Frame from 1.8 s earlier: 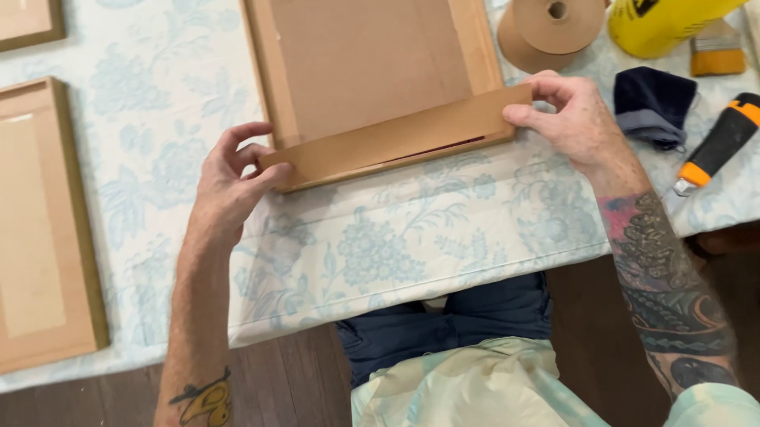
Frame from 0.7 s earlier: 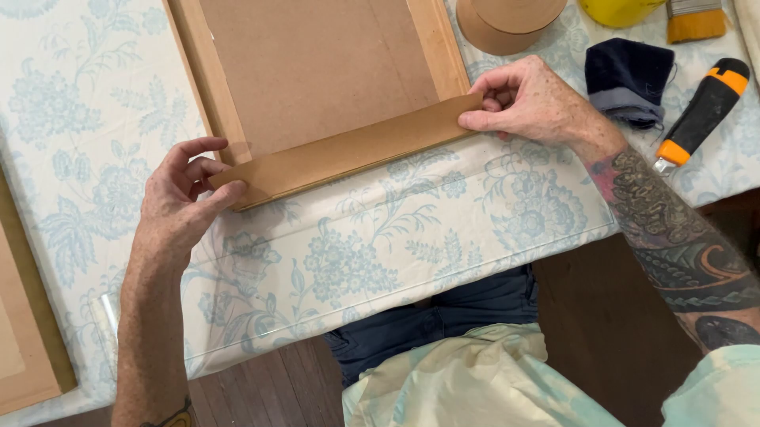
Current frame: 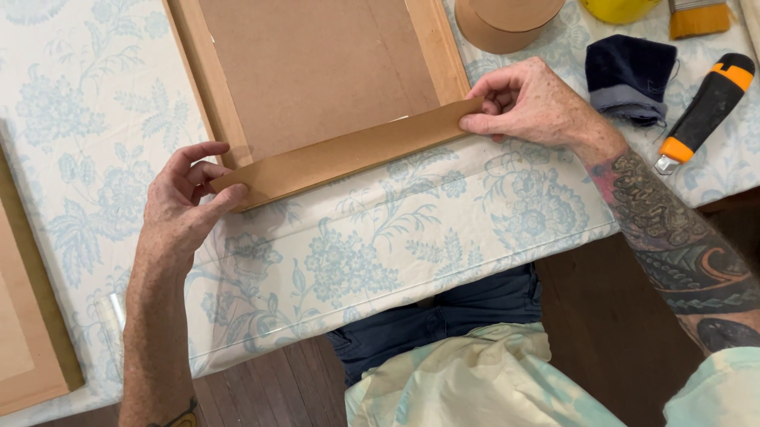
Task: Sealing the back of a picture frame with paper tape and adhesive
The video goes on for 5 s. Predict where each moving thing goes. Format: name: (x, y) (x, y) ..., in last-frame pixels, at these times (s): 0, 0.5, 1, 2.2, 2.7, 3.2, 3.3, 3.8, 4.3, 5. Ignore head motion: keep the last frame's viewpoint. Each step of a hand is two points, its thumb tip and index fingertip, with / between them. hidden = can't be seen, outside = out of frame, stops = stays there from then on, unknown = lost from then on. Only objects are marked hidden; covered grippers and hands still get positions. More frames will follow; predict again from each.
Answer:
strip of brown paper tape: (348, 154) (350, 150) (348, 151) (348, 154) (351, 155) (354, 156) (354, 155) (355, 156) (353, 157) (392, 138)
right hand: (462, 125)/(467, 118) (477, 102)/(489, 80) (472, 126)/(488, 95) (472, 125)/(488, 97) (476, 127)/(492, 100) (481, 126)/(497, 95) (479, 128)/(496, 95) (481, 126)/(496, 96) (476, 131)/(493, 97) (525, 99)/(526, 81)

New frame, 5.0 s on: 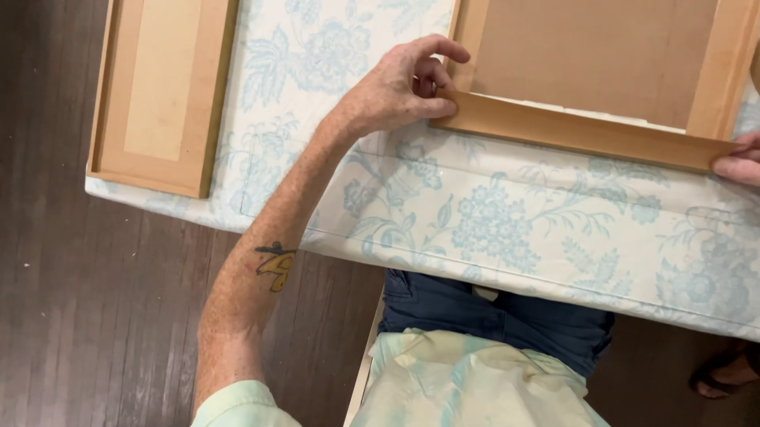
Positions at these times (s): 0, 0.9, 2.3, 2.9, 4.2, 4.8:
strip of brown paper tape: (584, 133) (583, 135) (575, 138) stops
left hand: (450, 106)/(465, 67) (444, 111)/(463, 64) (439, 114)/(416, 128) (440, 115)/(418, 132) (509, 185)/(507, 127) (452, 167)/(448, 112)
right hand: (717, 168)/(729, 151) (725, 174)/outside (714, 174)/outside (722, 170)/outside (544, 186)/(534, 149) (616, 199)/(616, 170)

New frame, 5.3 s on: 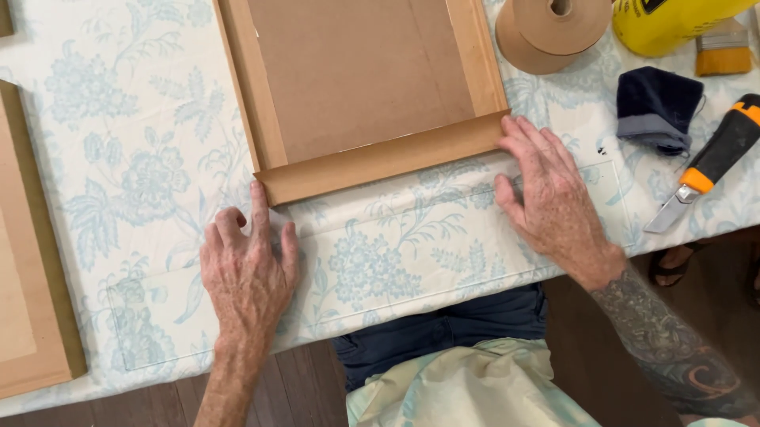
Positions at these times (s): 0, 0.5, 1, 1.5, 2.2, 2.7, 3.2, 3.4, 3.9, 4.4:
left hand: (287, 223)/(255, 183) (200, 140)/(195, 120) (247, 109)/(206, 73) (209, 112)/(198, 88) (230, 109)/(194, 85) (278, 247)/(267, 218) (274, 243)/(257, 208) (275, 244)/(262, 207) (277, 237)/(266, 204) (239, 105)/(203, 81)
right hand: (503, 174)/(500, 140) (506, 53)/(515, 57) (486, 43)/(496, 45) (489, 37)/(499, 40) (482, 47)/(493, 32) (289, 252)/(246, 224) (411, 220)/(387, 178) (471, 200)/(461, 153) (530, 166)/(539, 115) (476, 42)/(487, 31)

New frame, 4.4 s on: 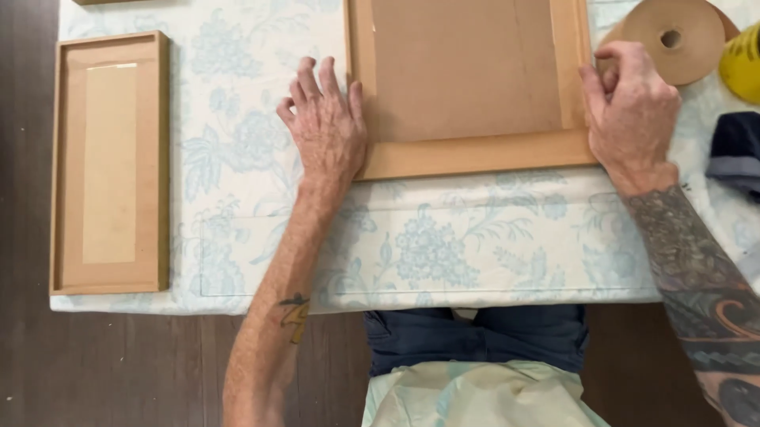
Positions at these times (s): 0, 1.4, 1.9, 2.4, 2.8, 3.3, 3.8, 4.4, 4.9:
orange and black utility knife: outside outside outside (624, 225) (417, 243) (384, 233) (376, 237) (377, 239) (382, 258)
left hand: (358, 85)/(334, 59) (364, 145)/(353, 156) (380, 162)/(377, 162) (371, 189)/(368, 155) (378, 178)/(364, 152) (382, 182)/(368, 153) (375, 175)/(361, 159) stops
right hand: (588, 64)/(602, 55) outside outside unknown

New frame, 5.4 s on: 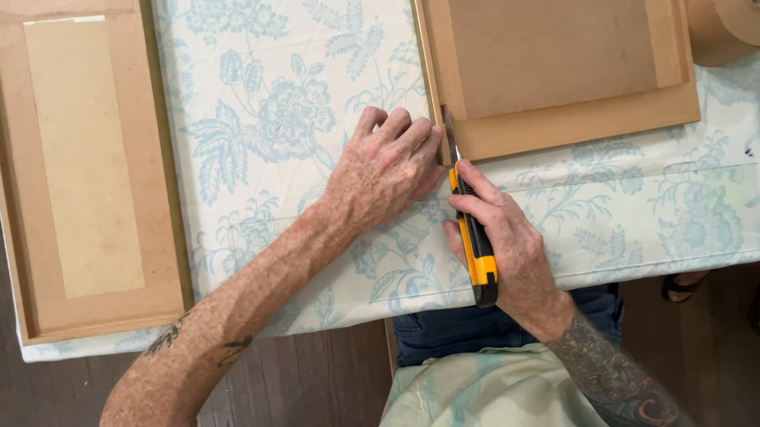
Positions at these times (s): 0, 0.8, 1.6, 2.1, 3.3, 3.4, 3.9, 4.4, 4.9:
orange and black utility knife: (473, 229) (475, 242) (491, 282) (470, 237) (485, 274) (488, 274) (626, 273) outside outside
left hand: (442, 156)/(427, 135) (436, 151)/(424, 142) (439, 153)/(425, 140) (437, 151)/(422, 141) (438, 153)/(425, 137) (438, 154)/(427, 133) (454, 169)/(448, 122) (684, 67)/(679, 79) (701, 82)/(700, 79)
right hand: (447, 222)/(454, 198) (451, 239)/(455, 216) (461, 280)/(466, 255) (443, 235)/(453, 211) (456, 274)/(462, 246) (458, 277)/(463, 247) (574, 270)/(603, 246) outside outside

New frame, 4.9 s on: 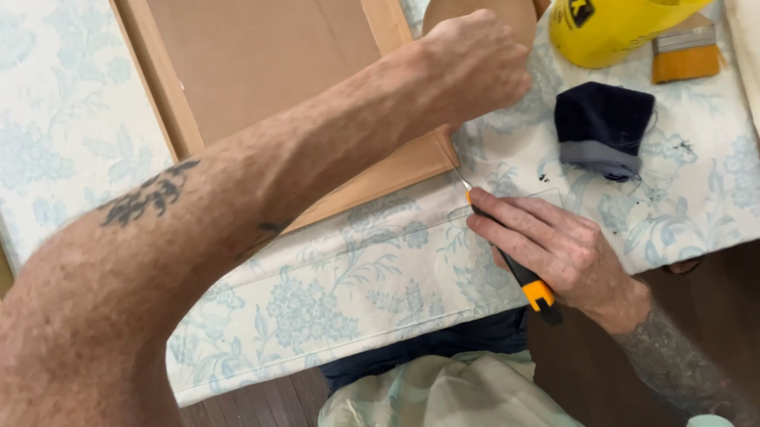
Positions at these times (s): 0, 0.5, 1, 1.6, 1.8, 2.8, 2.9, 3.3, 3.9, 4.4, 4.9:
orange and black utility knife: (513, 254) (469, 239) (465, 238) (476, 255) (489, 276) outside outside (708, 176) (501, 251) stops
left hand: (484, 103)/(481, 100) (490, 87)/(495, 87) (470, 99)/(482, 85) (448, 110)/(469, 83) (441, 113)/(464, 81) (472, 77)/(471, 86) (457, 114)/(472, 100) (243, 248)/(231, 236) (219, 257)/(205, 252) (205, 266)/(199, 274) (206, 266)/(197, 282)
right hand: (490, 240)/(470, 218) (476, 218)/(465, 197) (468, 215)/(458, 191) (471, 232)/(466, 206) (481, 250)/(477, 223) outside outside (677, 168)/(726, 111) (413, 197)/(430, 135) (418, 197)/(424, 188) (389, 208)/(391, 201)

